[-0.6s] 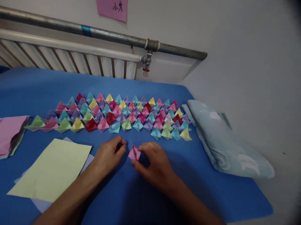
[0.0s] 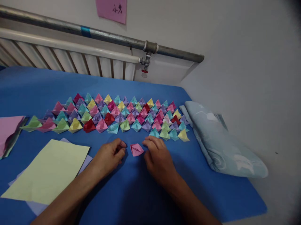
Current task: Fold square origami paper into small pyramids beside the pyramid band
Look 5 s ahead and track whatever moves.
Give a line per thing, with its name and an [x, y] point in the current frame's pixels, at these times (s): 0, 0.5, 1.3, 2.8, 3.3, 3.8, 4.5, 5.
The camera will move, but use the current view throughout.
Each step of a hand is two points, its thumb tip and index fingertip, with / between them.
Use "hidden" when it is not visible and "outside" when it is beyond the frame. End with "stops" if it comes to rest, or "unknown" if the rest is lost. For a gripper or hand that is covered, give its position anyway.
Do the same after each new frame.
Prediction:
small pink origami pyramid: [137, 150] [136, 150] [135, 150] [136, 149] [137, 150] [138, 147] [143, 134] [142, 134]
left hand: [126, 150]/[127, 148] [126, 150]/[127, 149] [127, 150]/[127, 149] [122, 132]/[123, 131] [115, 141]/[117, 143] [115, 142]/[117, 143] [115, 142]/[117, 142] [106, 135]/[107, 136]
right hand: [148, 150]/[140, 144] [136, 149]/[135, 149] [137, 148]/[135, 150] [168, 172]/[164, 176] [145, 155]/[142, 152] [146, 151]/[144, 153] [149, 138]/[145, 141] [135, 148]/[131, 149]

